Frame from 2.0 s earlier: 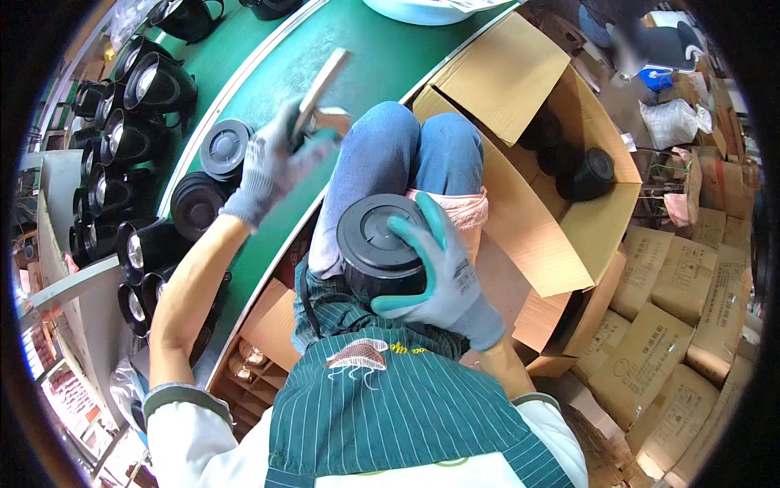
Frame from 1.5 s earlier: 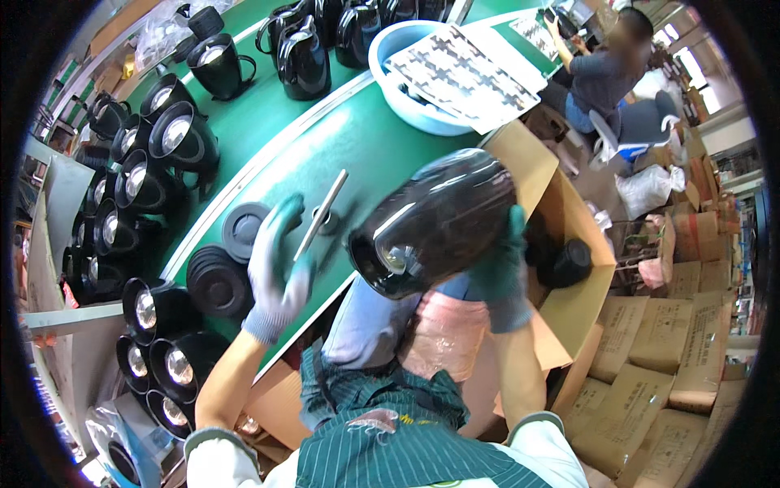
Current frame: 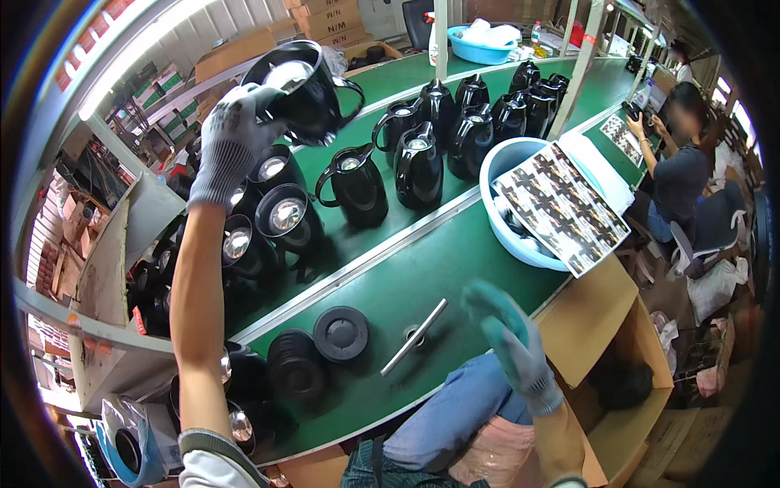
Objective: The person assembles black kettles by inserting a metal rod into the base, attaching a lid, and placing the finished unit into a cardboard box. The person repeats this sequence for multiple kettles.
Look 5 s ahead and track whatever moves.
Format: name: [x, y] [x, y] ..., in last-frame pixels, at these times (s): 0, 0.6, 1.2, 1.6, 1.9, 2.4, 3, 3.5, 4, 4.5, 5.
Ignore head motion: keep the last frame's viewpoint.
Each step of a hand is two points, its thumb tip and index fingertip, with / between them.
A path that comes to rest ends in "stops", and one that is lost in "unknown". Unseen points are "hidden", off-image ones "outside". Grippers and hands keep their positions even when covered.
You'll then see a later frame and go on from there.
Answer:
black kettle: [302, 95] [405, 420] [336, 429] [344, 422] [367, 437] [414, 451] [465, 453] [435, 460] [430, 472] [450, 440] outside
round black lid: [341, 333] [341, 333] [341, 333] [343, 328] [395, 440] [483, 466] [534, 447] outside outside [528, 456] outside
left hand: [276, 123]/[276, 98] [289, 421]/[272, 393] [346, 445]/[352, 424] [336, 432]/[349, 419] [353, 427]/[366, 413] [361, 435]/[366, 415] [396, 438]/[404, 422] [379, 427]/[394, 405] [401, 444]/[419, 426] [413, 408]/[417, 386] [409, 422]/[422, 410]
right hand: [488, 325]/[479, 289] [438, 459]/[457, 438] [351, 391]/[356, 354] [349, 367]/[343, 291] [398, 487]/[381, 397] outside/[483, 420] [526, 451]/[520, 396] outside/[528, 444] outside/[517, 463] [541, 438]/[545, 386] outside

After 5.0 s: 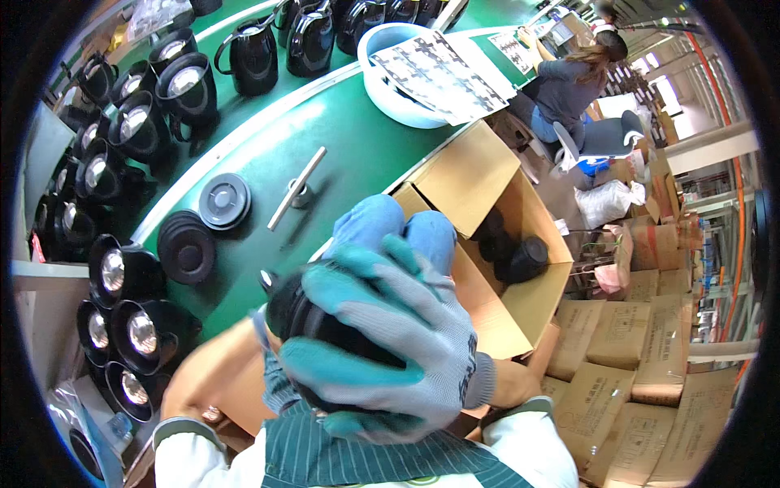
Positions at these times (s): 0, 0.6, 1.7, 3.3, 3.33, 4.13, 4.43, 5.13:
metal T-handle wrench: [297, 188] [297, 188] [297, 188] [380, 276] [382, 277] [370, 228] [277, 197] [282, 200]
black kettle: [319, 323] [316, 261] [377, 280] [392, 306] [392, 306] [387, 311] [397, 293] [273, 89]
round black lid: [347, 348] [406, 253] [495, 289] [393, 294] [393, 294] [397, 294] [410, 275] hidden
left hand: [308, 263]/[318, 246] [267, 240]/[271, 219] [297, 272]/[305, 246] [432, 329]/[421, 270] [431, 328]/[422, 270] [343, 199]/[350, 201] [279, 220]/[262, 198] [278, 89]/[262, 68]
right hand: [340, 406]/[310, 332] [412, 261]/[409, 221] [472, 336]/[483, 242] [381, 231]/[365, 218] [387, 232]/[371, 222] [396, 346]/[417, 273] [405, 332]/[427, 264] [317, 88]/[282, 108]

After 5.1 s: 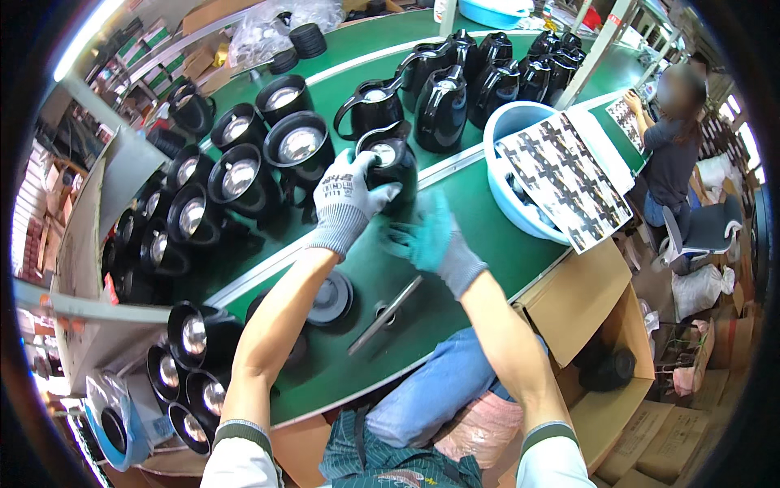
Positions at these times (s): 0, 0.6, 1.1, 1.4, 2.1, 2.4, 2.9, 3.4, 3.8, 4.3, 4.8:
black kettle: [390, 171] [402, 123] stops
black kettle: [300, 152] [308, 152] [367, 291] [373, 412] [323, 397] [317, 382] [372, 404] [398, 415] [443, 415] [446, 411] [443, 400]
round black lid: [329, 296] [329, 296] [329, 296] [329, 296] [320, 292] [348, 276] [420, 423] [456, 440] [512, 417] [519, 413] [519, 409]
left hand: [397, 189]/[378, 157] [306, 188]/[305, 166] [326, 351]/[321, 329] [330, 420]/[341, 399] [300, 391]/[324, 377] [297, 379]/[322, 366] [339, 386]/[362, 371] [395, 400]/[412, 390] [406, 413]/[419, 403] [395, 415]/[403, 398] [407, 397]/[410, 375]
right hand: [440, 187]/[400, 200] [385, 152]/[387, 154] [417, 343]/[411, 315] [423, 480]/[425, 467] [332, 327]/[306, 264] [348, 328]/[347, 243] outside/[415, 391] outside/[480, 432] [507, 444]/[517, 366] [513, 443]/[521, 370] [524, 422]/[532, 380]

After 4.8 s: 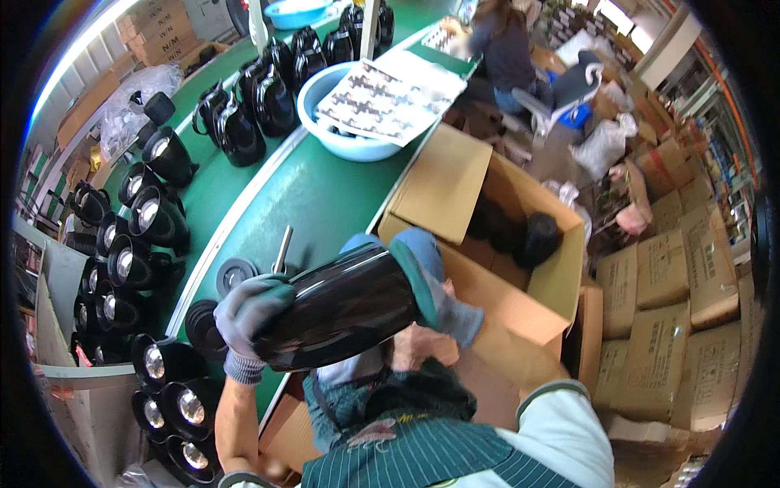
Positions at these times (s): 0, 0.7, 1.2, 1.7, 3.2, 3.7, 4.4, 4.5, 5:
metal T-handle wrench: [280, 259] [280, 259] [259, 262] [384, 293] [355, 330] [267, 266] stops
black kettle: [335, 311] [351, 296] [368, 335] [375, 347] [375, 347] [388, 314] [200, 181] [191, 180] [201, 171]
black kettle: [168, 155] [168, 155] [168, 155] [168, 155] [168, 155] [168, 155] [168, 155] [168, 155] [152, 155]
round black lid: [408, 283] [401, 249] [367, 323] [374, 337] [374, 337] [405, 287] hidden hidden hidden
left hand: [285, 310]/[273, 288] [324, 317]/[301, 297] [276, 278]/[255, 256] [379, 325]/[367, 278] [335, 243]/[362, 232] [276, 277]/[253, 267] [204, 200]/[178, 182] [193, 188]/[170, 175] [151, 173]/[145, 163]
right hand: [392, 276]/[373, 241] [433, 257]/[404, 231] [403, 345]/[364, 273] [410, 265]/[380, 241] [381, 398]/[366, 330] [399, 340]/[398, 278] [252, 167]/[242, 191] [257, 178]/[248, 193] [369, 187]/[342, 203]

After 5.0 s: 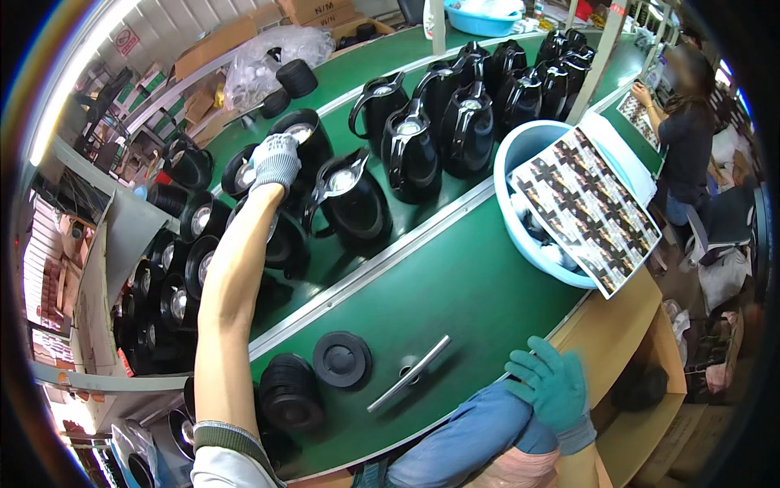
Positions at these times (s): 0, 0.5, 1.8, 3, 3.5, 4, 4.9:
black kettle: [302, 140] [268, 171] [359, 450] outside outside outside outside
round black lid: [341, 359] [341, 359] [338, 359] outside outside outside [537, 487]
left hand: [294, 163]/[289, 146] [206, 250]/[196, 216] [358, 469]/[359, 448] [373, 463]/[375, 439] [418, 463]/[429, 436] [411, 486]/[421, 469] [407, 485]/[424, 469]
right hand: [572, 354]/[530, 344] [432, 398]/[453, 295] [351, 380]/[331, 326] outside/[522, 475] outside outside/[533, 460] [530, 485]/[528, 435]

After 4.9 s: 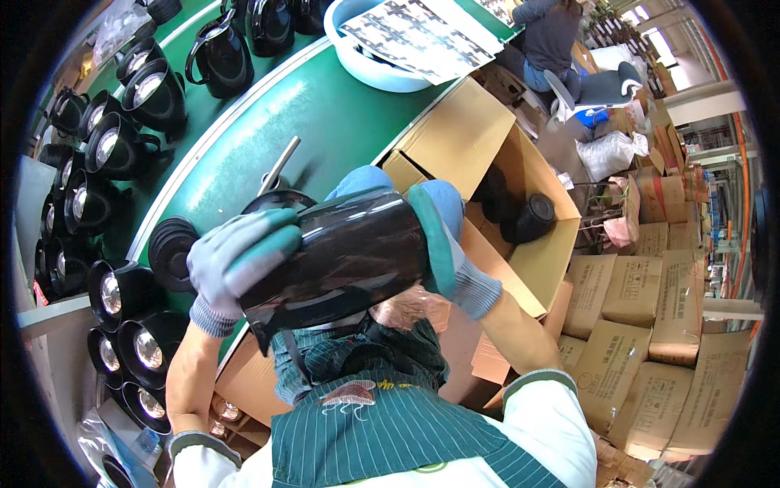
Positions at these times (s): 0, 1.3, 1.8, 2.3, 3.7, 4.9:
metal T-handle wrench: [275, 173] [275, 173] [401, 229] [394, 268] [244, 216] [225, 199]
black kettle: [335, 260] [397, 273] [394, 273] [394, 297] [381, 305] [214, 46]
round black lid: [420, 234] [400, 254] [396, 261] [395, 285] [380, 287] hidden
left hand: [276, 254]/[281, 215] [285, 203]/[266, 170] [387, 263]/[392, 210] [382, 270]/[377, 226] [261, 209]/[243, 195] [219, 58]/[197, 33]
right hand: [410, 230]/[391, 200] [416, 292]/[401, 210] [428, 250]/[418, 202] [423, 224]/[390, 217] [376, 334]/[382, 266] [243, 41]/[220, 44]

